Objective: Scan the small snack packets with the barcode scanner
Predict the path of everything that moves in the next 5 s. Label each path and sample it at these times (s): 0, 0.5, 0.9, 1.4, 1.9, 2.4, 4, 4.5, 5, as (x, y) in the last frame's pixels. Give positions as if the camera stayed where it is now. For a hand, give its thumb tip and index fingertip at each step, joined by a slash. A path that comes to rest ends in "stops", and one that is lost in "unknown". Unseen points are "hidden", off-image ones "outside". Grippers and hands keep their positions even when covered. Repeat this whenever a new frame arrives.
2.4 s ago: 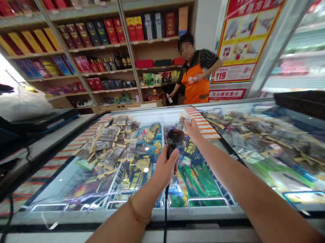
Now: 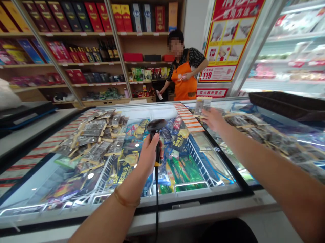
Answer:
black and yellow barcode scanner: (156, 133) (163, 134) (165, 135) (165, 135) (149, 134) (63, 152) (149, 137) (151, 138) (153, 137)
small brown snack packet: (202, 107) (167, 118) (167, 117) (166, 117) (168, 119) (121, 113) hidden hidden hidden
small brown snack packet: hidden hidden hidden hidden hidden hidden (223, 132) (214, 122) (166, 120)
left hand: (158, 132)/(157, 138) (169, 139)/(165, 144) (171, 141)/(167, 146) (171, 140)/(166, 146) (154, 130)/(153, 139) (60, 145)/(76, 154) (153, 137)/(152, 145) (154, 139)/(154, 147) (156, 141)/(155, 147)
right hand: (206, 110)/(205, 110) (168, 117)/(165, 117) (168, 116)/(166, 115) (168, 117)/(165, 115) (167, 117)/(168, 119) (126, 116)/(128, 112) (223, 136)/(228, 134) (215, 122)/(219, 122) (166, 116)/(165, 119)

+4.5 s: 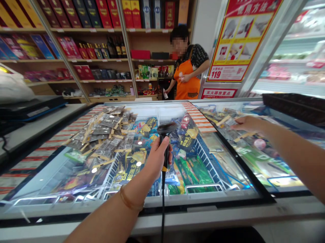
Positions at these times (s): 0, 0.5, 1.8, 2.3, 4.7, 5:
black and yellow barcode scanner: (166, 136) (168, 134) (169, 134) (101, 134) (183, 132) (187, 135)
small brown snack packet: (229, 122) (178, 118) (179, 117) (158, 121) hidden hidden
left hand: (170, 137)/(168, 145) (172, 138)/(169, 145) (175, 138)/(170, 145) (102, 130)/(110, 140) (191, 133)/(183, 140) (195, 138)/(188, 142)
right hand: (229, 122)/(233, 123) (177, 114)/(176, 117) (180, 115)/(179, 118) (160, 122)/(159, 121) (186, 115)/(186, 116) (187, 114)/(184, 116)

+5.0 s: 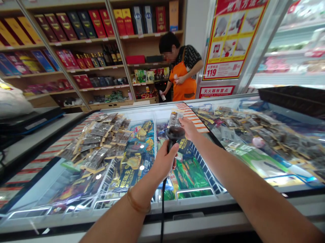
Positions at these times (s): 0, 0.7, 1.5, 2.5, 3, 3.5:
black and yellow barcode scanner: (174, 139) (171, 137) (74, 150) (170, 130) (169, 136) (173, 138)
small brown snack packet: (175, 119) (174, 120) (127, 131) hidden hidden hidden
left hand: (181, 142)/(176, 146) (178, 140)/(173, 145) (76, 144)/(84, 152) (175, 127)/(173, 136) (175, 135)/(171, 142) (180, 139)/(176, 145)
right hand: (177, 116)/(175, 118) (174, 119)/(174, 124) (129, 128)/(129, 128) (204, 123)/(201, 123) (222, 124)/(222, 124) unknown

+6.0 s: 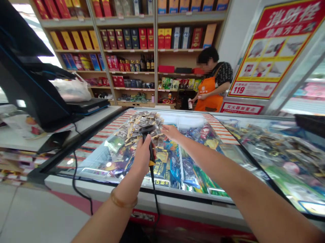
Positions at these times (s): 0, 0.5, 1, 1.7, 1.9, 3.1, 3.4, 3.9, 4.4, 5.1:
black and yellow barcode scanner: (147, 137) (203, 131) (206, 136) (205, 136) (206, 138) (214, 141) (209, 137) (149, 130) (124, 133) (197, 126)
small brown snack packet: hidden hidden (281, 143) (208, 126) (207, 126) hidden (211, 127) (187, 125) (155, 125) hidden
left hand: (151, 133)/(151, 141) (211, 129)/(204, 136) (213, 137)/(205, 143) (212, 138)/(205, 144) (214, 139)/(206, 145) (221, 146)/(212, 150) (217, 140)/(208, 145) (154, 127)/(152, 134) (129, 130)/(129, 136) (204, 124)/(197, 132)
right hand: (158, 133)/(159, 127) (234, 137)/(236, 134) (274, 135)/(286, 138) (204, 130)/(205, 128) (205, 129)/(204, 128) unknown

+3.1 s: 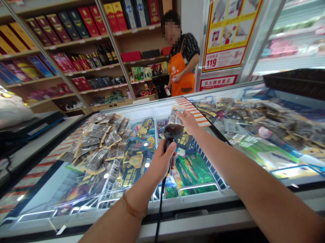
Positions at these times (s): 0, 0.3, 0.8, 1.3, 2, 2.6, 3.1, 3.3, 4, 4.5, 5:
black and yellow barcode scanner: (172, 136) (164, 134) (69, 152) (29, 169) (140, 127) (162, 132) (155, 131) (155, 131) (167, 131) (170, 133) (167, 131)
small brown snack packet: hidden (179, 115) (152, 120) (116, 130) hidden hidden hidden hidden hidden hidden hidden
small brown snack packet: hidden hidden hidden hidden hidden (240, 114) (171, 123) (170, 124) (173, 114) (174, 114) (176, 116)
left hand: (177, 142)/(174, 146) (170, 136)/(167, 143) (70, 148)/(84, 154) (27, 165)/(49, 167) (145, 122)/(146, 132) (168, 131)/(166, 136) (160, 130)/(160, 137) (161, 130)/(160, 137) (173, 136)/(169, 142) (176, 138)/(171, 144) (175, 136)/(170, 141)

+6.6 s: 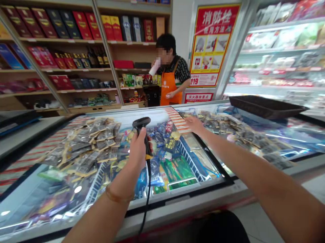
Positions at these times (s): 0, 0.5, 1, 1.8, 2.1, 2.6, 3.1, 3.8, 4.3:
black and yellow barcode scanner: (142, 130) (155, 134) (154, 135) (156, 137) (167, 140) (168, 140) (167, 140) (28, 166) (49, 159)
small brown snack packet: hidden (214, 120) (196, 118) (179, 121) (171, 123) (172, 123) (173, 123) (115, 127) (107, 129)
left hand: (146, 127)/(145, 136) (160, 134)/(156, 141) (159, 135)/(157, 142) (162, 137)/(159, 143) (172, 143)/(167, 149) (173, 144)/(167, 150) (173, 142)/(167, 148) (34, 158)/(44, 167) (55, 153)/(64, 161)
right hand: (185, 123)/(183, 122) (217, 121)/(215, 119) (196, 116)/(195, 116) unknown

